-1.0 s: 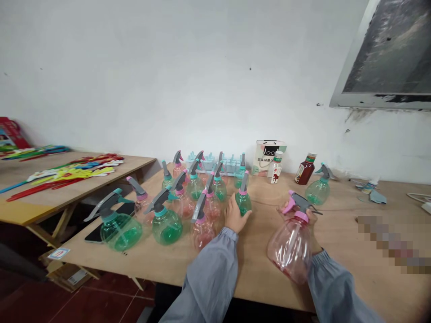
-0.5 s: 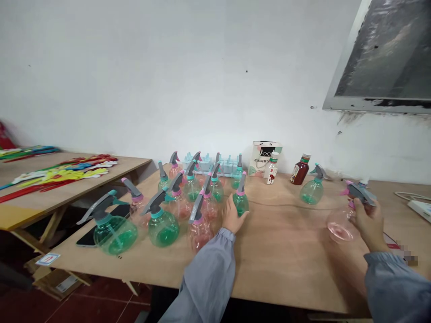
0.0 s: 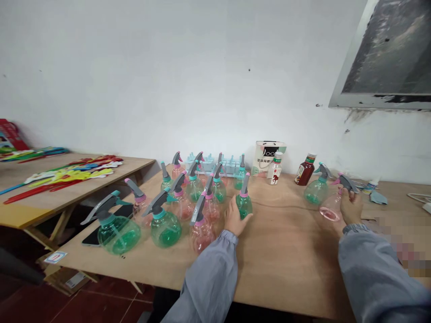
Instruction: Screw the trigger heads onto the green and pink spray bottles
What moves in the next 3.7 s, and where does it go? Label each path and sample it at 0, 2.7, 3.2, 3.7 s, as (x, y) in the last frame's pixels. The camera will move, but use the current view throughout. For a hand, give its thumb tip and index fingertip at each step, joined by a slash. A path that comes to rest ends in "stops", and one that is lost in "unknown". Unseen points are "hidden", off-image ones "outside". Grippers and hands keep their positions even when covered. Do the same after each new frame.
green spray bottle with pink collar: (244, 202) (327, 241) (343, 233) (361, 224)
green spray bottle: (240, 176) (249, 200) (250, 201) (263, 211)
left hand: (250, 214)/(235, 194) (255, 211)/(257, 198) (256, 211)/(257, 199) (269, 225)/(271, 209)

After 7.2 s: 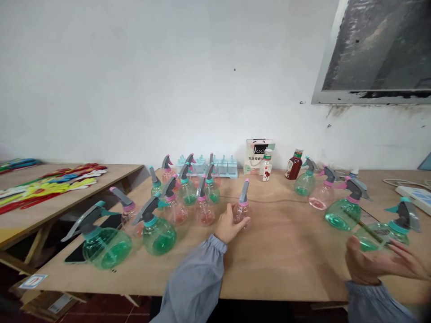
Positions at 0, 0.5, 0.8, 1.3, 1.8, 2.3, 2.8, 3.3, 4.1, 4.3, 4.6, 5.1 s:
pink spray bottle: (240, 212) (242, 211) (242, 212) (261, 221) (265, 227) (260, 223) (264, 218) (258, 195) (253, 174) (252, 176) (282, 187) hidden
pink spray bottle: (205, 208) (205, 208) (205, 208) (205, 208) (214, 205) (218, 207) (219, 206) (220, 207) (220, 205) (220, 206) (221, 206) (227, 209)
left hand: (248, 218)/(238, 207) (248, 218)/(238, 205) (250, 220)/(238, 203) (241, 217)/(224, 198) (223, 212)/(209, 198) (226, 213)/(214, 198) (227, 214)/(214, 198) (227, 213)/(215, 198) (227, 214)/(215, 199) (227, 214)/(216, 199) (228, 214)/(217, 199) (234, 216)/(223, 200)

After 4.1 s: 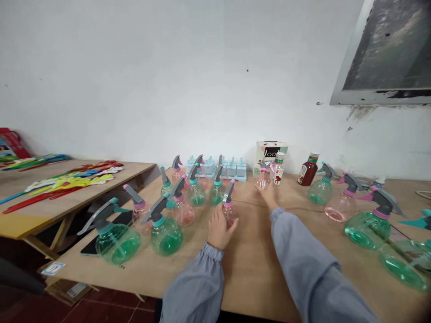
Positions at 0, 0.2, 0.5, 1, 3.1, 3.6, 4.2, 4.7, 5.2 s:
pink spray bottle: (263, 179) (262, 181) (294, 195) hidden (294, 189) stops
pink spray bottle: (228, 210) (228, 211) (229, 211) (234, 215) (270, 242) (304, 219) (309, 204) (313, 208) (313, 208)
green spray bottle: (217, 191) (217, 191) (217, 191) (217, 191) (229, 205) (228, 205) (228, 206) (259, 229) (265, 236)
pink spray bottle: hidden hidden hidden hidden (220, 179) (220, 179) (220, 179) (220, 179) (223, 191)
left hand: (234, 219)/(223, 203) (234, 219)/(224, 203) (236, 220)/(225, 203) (242, 222)/(231, 205) (233, 211)/(223, 196) (233, 211)/(223, 196) (235, 212)/(223, 195) (259, 231)/(250, 207) unknown
right hand: (255, 186)/(271, 178) (253, 188)/(266, 180) (283, 199)/(300, 192) unknown

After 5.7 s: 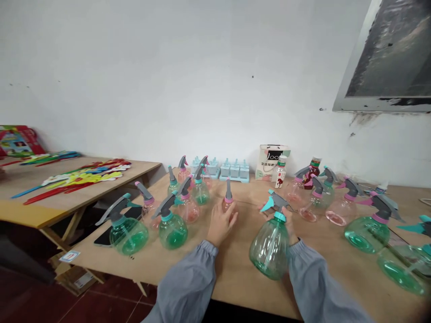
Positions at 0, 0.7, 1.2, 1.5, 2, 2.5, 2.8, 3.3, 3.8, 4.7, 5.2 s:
green spray bottle: (271, 245) (272, 249) (268, 239) (292, 227) (340, 227) stops
pink spray bottle: (228, 204) (229, 204) (229, 204) (229, 204) (229, 204) (251, 222) (261, 230) (275, 241) (274, 238) (274, 233) (319, 246)
green spray bottle: (172, 229) (172, 229) (172, 229) (172, 229) (172, 229) (172, 229) (172, 229) (190, 225) (228, 211) stops
left hand: (234, 214)/(236, 203) (235, 216)/(236, 203) (236, 216)/(236, 202) (235, 215)/(236, 202) (235, 216)/(236, 203) (255, 239)/(261, 226) (246, 250)/(251, 241) (196, 226)/(182, 216) (234, 215)/(223, 203) stops
right hand: (282, 203)/(265, 205) (278, 205)/(262, 203) (277, 206)/(267, 205) (311, 208)/(307, 207) (346, 210)/(345, 208) (267, 221)/(275, 200) (254, 211)/(257, 201) (283, 203)/(272, 201) unknown

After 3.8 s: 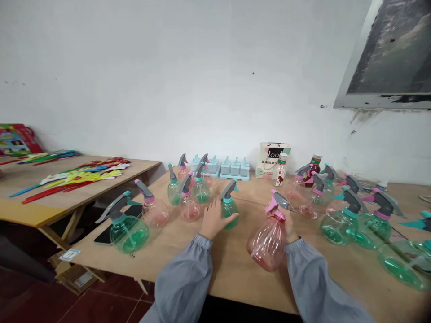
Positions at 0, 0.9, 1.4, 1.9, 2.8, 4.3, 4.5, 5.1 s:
pink spray bottle: (276, 235) (275, 230) (320, 242) (372, 256) stops
green spray bottle: (228, 209) (228, 210) (229, 210) (241, 215) (263, 243) (266, 211) (268, 210) (274, 185)
pink spray bottle: (190, 205) (190, 205) (190, 205) (190, 205) (187, 201) (198, 205) (199, 205) (206, 208)
left hand: (235, 213)/(223, 201) (234, 214)/(224, 198) (234, 215)/(223, 198) (243, 228)/(236, 205) (200, 197)/(186, 191) (209, 205)/(201, 200) (210, 206)/(201, 199) (216, 212)/(211, 199)

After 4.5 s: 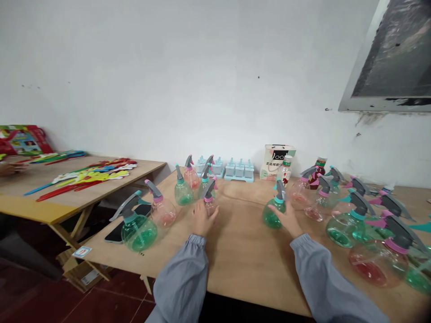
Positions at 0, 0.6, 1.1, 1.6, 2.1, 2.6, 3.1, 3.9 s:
green spray bottle: (275, 211) (280, 186) stops
pink spray bottle: (209, 205) (218, 208) (254, 227) (263, 228) (261, 236) (260, 219) (268, 242) (267, 246)
green spray bottle: (205, 184) (205, 184) (205, 184) (206, 185) (213, 199) stops
left hand: (216, 206)/(208, 200) (222, 212)/(217, 200) (262, 237)/(251, 214) (214, 190)/(196, 181) (239, 211)/(236, 204) (265, 237)/(249, 210) (232, 216)/(235, 207) (224, 204)/(213, 191)
right hand: (271, 204)/(275, 196) (273, 181)/(290, 181) (247, 214)/(247, 207) (252, 218)/(256, 219) (263, 207)/(258, 208) (265, 199)/(264, 209) (273, 206)/(259, 199) (270, 205)/(258, 200)

